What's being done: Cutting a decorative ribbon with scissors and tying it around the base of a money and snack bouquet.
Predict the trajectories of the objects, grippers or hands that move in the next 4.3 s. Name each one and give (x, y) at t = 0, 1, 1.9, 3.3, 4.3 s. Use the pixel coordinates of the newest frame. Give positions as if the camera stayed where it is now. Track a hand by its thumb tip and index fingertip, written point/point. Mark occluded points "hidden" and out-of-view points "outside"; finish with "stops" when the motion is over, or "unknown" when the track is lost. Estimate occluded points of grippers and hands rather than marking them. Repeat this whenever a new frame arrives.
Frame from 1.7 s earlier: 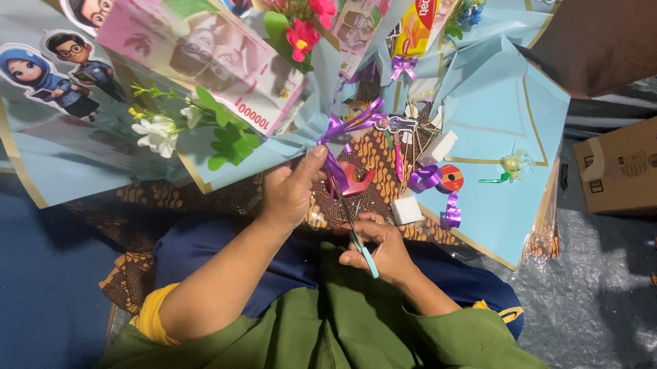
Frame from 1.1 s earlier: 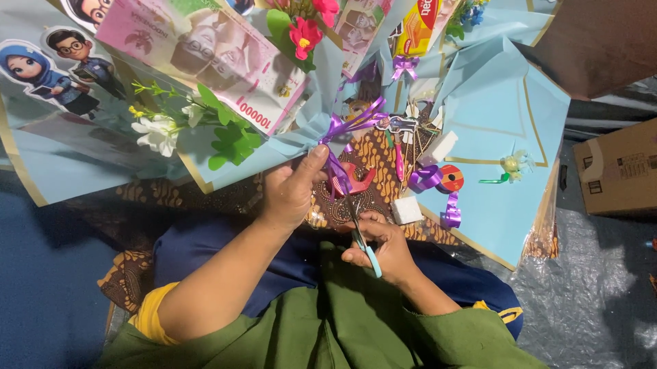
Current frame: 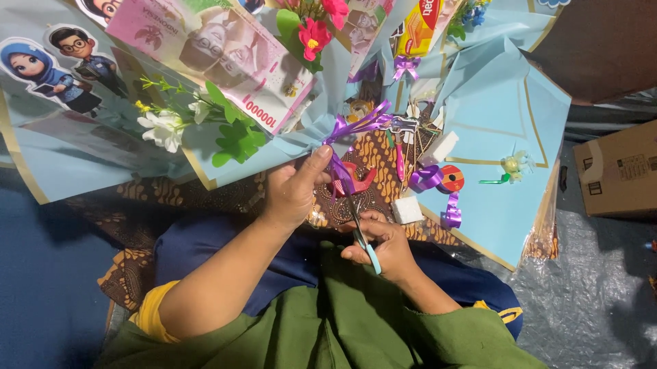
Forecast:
money bouquet in light blue wrap: (253, 75) (271, 79) (281, 79) (293, 81) (222, 63)
shiny purple ribbon: (338, 134) (346, 142) (350, 145) (356, 151) (322, 129)
left hand: (332, 147)/(329, 142) (336, 158)/(332, 141) (342, 160)/(336, 141) (348, 168)/(343, 149) (306, 142)/(314, 143)

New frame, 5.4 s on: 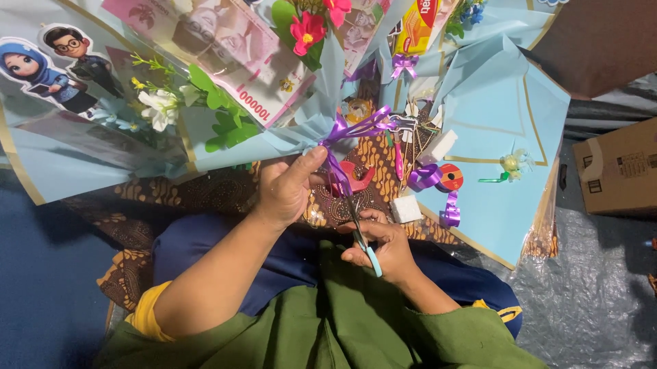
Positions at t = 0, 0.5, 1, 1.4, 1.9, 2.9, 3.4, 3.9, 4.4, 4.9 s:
money bouquet in light blue wrap: (246, 65) (245, 62) (249, 63) (252, 64) (263, 66) (278, 69) (285, 71) (286, 71) (294, 73) (298, 78)
shiny purple ribbon: (335, 135) (333, 134) (336, 136) (338, 137) (345, 143) (351, 148) (356, 150) stops
left hand: (323, 148)/(322, 143) (325, 146)/(323, 141) (326, 152)/(322, 141) (327, 155)/(323, 142) (335, 156)/(333, 158) (340, 162)/(338, 168) (346, 169)/(344, 174) (352, 162)/(345, 177) (353, 164)/(344, 176) (351, 169)/(344, 170)

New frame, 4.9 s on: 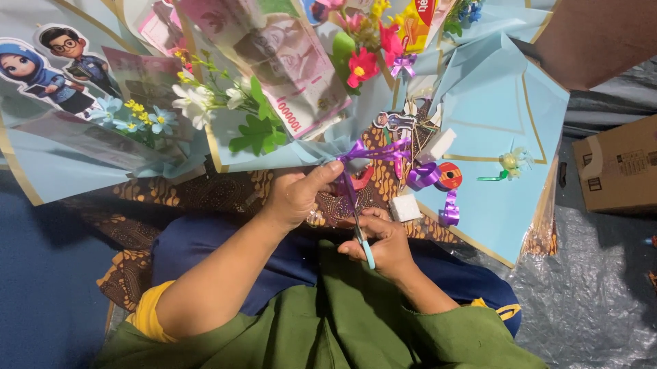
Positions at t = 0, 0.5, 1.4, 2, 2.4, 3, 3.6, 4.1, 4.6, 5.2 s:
money bouquet in light blue wrap: (293, 78) (225, 60) (210, 55) (232, 59) (239, 61) (237, 58) (235, 56) (242, 59) stops
shiny purple ribbon: (354, 153) (319, 129) (310, 122) (322, 129) (326, 131) (324, 132) (324, 132) (329, 134) stops
left hand: (346, 169)/(340, 170) (308, 139)/(312, 143) (296, 131)/(298, 134) (310, 144)/(310, 140) (313, 145)/(313, 142) (313, 141)/(312, 138) (314, 140)/(314, 139) (316, 147)/(317, 151) (315, 150)/(318, 155) (314, 150)/(317, 157)
right hand: (336, 251)/(344, 224) (334, 260)/(338, 232) stops

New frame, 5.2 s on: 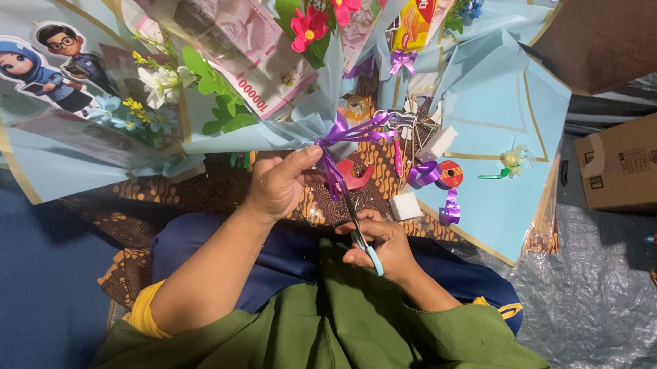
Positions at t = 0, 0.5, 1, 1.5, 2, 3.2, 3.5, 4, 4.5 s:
money bouquet in light blue wrap: (246, 56) (249, 58) (260, 60) (267, 62) (273, 64) (285, 68) (280, 65) (313, 60) (328, 67)
scissors with light blue handles: (361, 236) (360, 236) (361, 236) (363, 236) (363, 236) (364, 236) (359, 235) (385, 219) (397, 221)
shiny purple ribbon: (334, 134) (334, 135) (339, 139) (342, 141) (345, 143) (350, 148) (342, 142) (345, 155) (348, 165)
left hand: (317, 148)/(320, 156) (318, 150)/(322, 147) (325, 156)/(326, 150) (330, 155)/(328, 155) (336, 153)/(333, 158) (342, 160)/(339, 148) (339, 146)/(335, 155) (326, 162)/(336, 167) (351, 163)/(348, 176)
right hand: (341, 260)/(342, 232) (339, 258)/(343, 230) (339, 257)/(345, 228) (337, 258)/(345, 229) (337, 253)/(346, 226) (338, 251)/(347, 227) (339, 251)/(345, 226) (356, 240)/(368, 195) (372, 243)/(374, 199)

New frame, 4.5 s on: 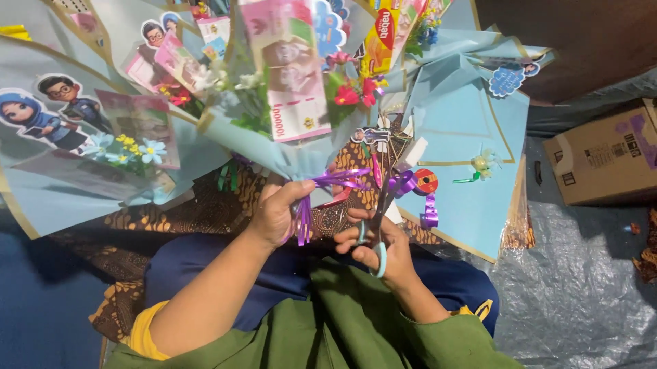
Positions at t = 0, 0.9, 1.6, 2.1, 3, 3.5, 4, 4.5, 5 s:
money bouquet in light blue wrap: (293, 94) (324, 114) (313, 104) (263, 94) (292, 107) (298, 112) (303, 112) (305, 111) (317, 123)
scissors with light blue handles: (375, 231) (344, 237) (347, 238) (357, 238) (379, 236) (358, 234) (361, 236) (359, 239) (372, 245)
shiny purple ribbon: (320, 181) (346, 200) (341, 193) (315, 167) (337, 182) (342, 192) (343, 190) (345, 188) (350, 196)
left hand: (323, 179)/(322, 192) (343, 197)/(329, 220) (330, 192)/(318, 217) (311, 159)/(305, 174) (336, 188)/(324, 166) (328, 202)/(325, 177) (328, 196)/(331, 177) (333, 198)/(341, 180) (347, 202)/(340, 179)
right hand: (352, 254)/(352, 211) (350, 252)/(352, 195) (384, 222)/(355, 208) (356, 209)/(340, 193) (372, 208)/(353, 195) (374, 205)/(354, 205) (371, 204)/(356, 203) (364, 206)/(354, 206) (361, 213)/(361, 179)

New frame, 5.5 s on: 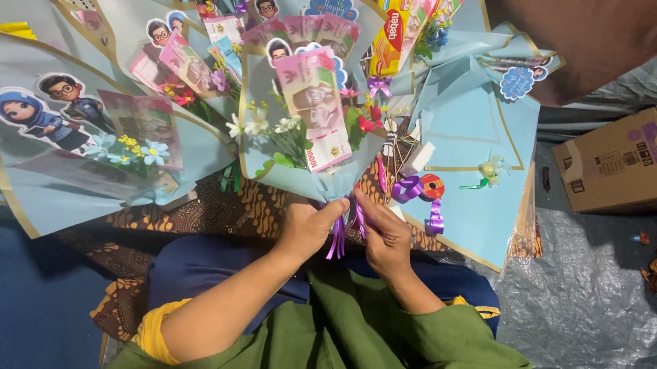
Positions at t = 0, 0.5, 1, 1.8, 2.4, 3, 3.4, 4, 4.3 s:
money bouquet in light blue wrap: (314, 125) (292, 122) (323, 132) (309, 126) (312, 132) (336, 141) (326, 138) (332, 139) (345, 147)
shiny purple ribbon: (351, 206) (344, 188) (355, 207) (354, 200) (358, 204) (364, 214) (360, 210) (362, 214) (370, 223)
left hand: (349, 202)/(338, 184) (342, 192)/(325, 171) (364, 206)/(341, 212) (355, 204)/(344, 197) (357, 207)/(347, 194) (362, 222)/(356, 200) (348, 225)/(344, 208) (355, 216)/(351, 197) (363, 228)/(361, 204)
right hand: (360, 216)/(360, 193) (397, 204)/(405, 176) (364, 218)/(359, 191) (377, 226)/(374, 191) (395, 199)/(395, 177) (369, 225)/(363, 197) (433, 188)/(438, 170) (378, 232)/(371, 199) (379, 227)/(368, 207)

